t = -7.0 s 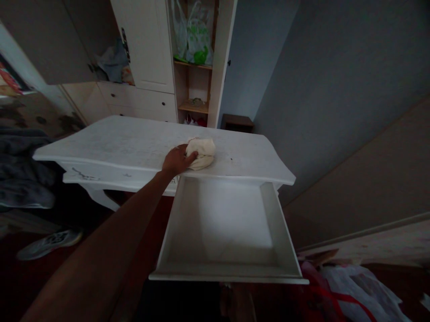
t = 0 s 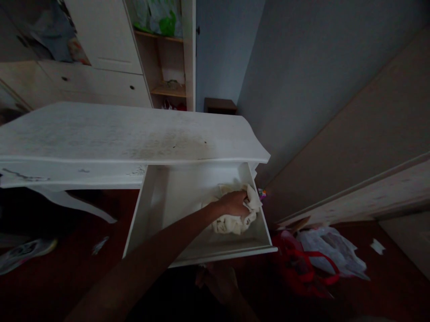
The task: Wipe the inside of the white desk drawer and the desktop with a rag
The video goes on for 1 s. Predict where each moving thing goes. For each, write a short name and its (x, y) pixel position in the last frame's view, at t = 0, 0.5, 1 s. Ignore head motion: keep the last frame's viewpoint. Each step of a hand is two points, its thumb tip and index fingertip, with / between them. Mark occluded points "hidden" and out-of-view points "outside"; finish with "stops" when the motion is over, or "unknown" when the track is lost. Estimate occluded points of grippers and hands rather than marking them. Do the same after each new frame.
cream cloth rag: (235, 211) (237, 226) (203, 231)
left hand: (245, 214)/(249, 204) (261, 237)/(256, 228) (218, 251)/(218, 241)
right hand: (206, 261)/(196, 262) (208, 262)/(200, 263) (207, 263)/(201, 271)

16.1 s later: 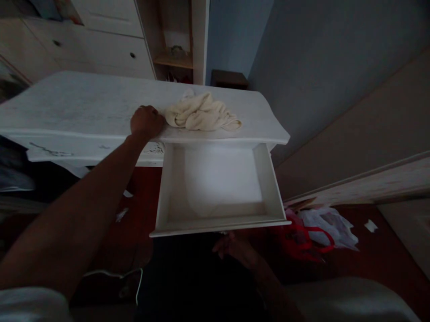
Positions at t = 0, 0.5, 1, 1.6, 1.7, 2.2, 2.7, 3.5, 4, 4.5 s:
white desk drawer: (219, 188) (219, 186) (218, 187) (219, 175) (219, 172) (219, 157) (218, 153) (219, 149) stops
left hand: (159, 117)/(156, 114) (156, 115)/(155, 114) (156, 115)/(155, 114) (156, 115)/(157, 114) (156, 115)/(157, 115) (155, 114)/(157, 116) (154, 114)/(158, 117) (154, 114)/(158, 117) (154, 114)/(157, 117) (165, 103)/(158, 109)
right hand: (229, 233)/(217, 235) (227, 230)/(221, 240) (227, 227)/(218, 237) (226, 201)/(219, 211) (225, 194)/(218, 203) (223, 162)/(218, 172) (219, 143)/(215, 154) (239, 118)/(235, 127) (251, 112)/(255, 113) (249, 111)/(252, 117)

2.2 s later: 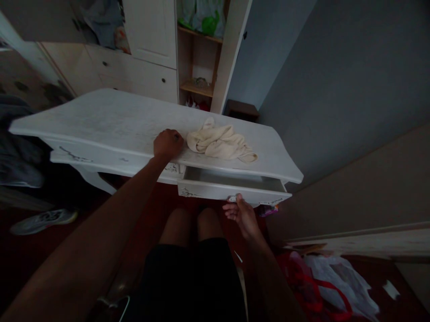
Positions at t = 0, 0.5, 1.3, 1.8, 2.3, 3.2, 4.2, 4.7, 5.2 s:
cream cloth rag: (219, 142) (219, 142) (219, 142) (219, 142) (221, 143) (219, 165) (215, 187) (233, 199) (260, 196)
left hand: (179, 137)/(180, 138) (179, 137)/(180, 139) (179, 137)/(180, 139) (179, 137)/(179, 138) (190, 128)/(182, 131) (222, 162)/(217, 151) (222, 185)/(215, 170) (231, 181)/(224, 180) (262, 179)/(256, 176)
right hand: (238, 194)/(229, 202) (234, 172)/(227, 181) (259, 154)/(254, 161) (268, 147)/(271, 148) (266, 146)/(267, 151) (269, 144)/(268, 151) stops

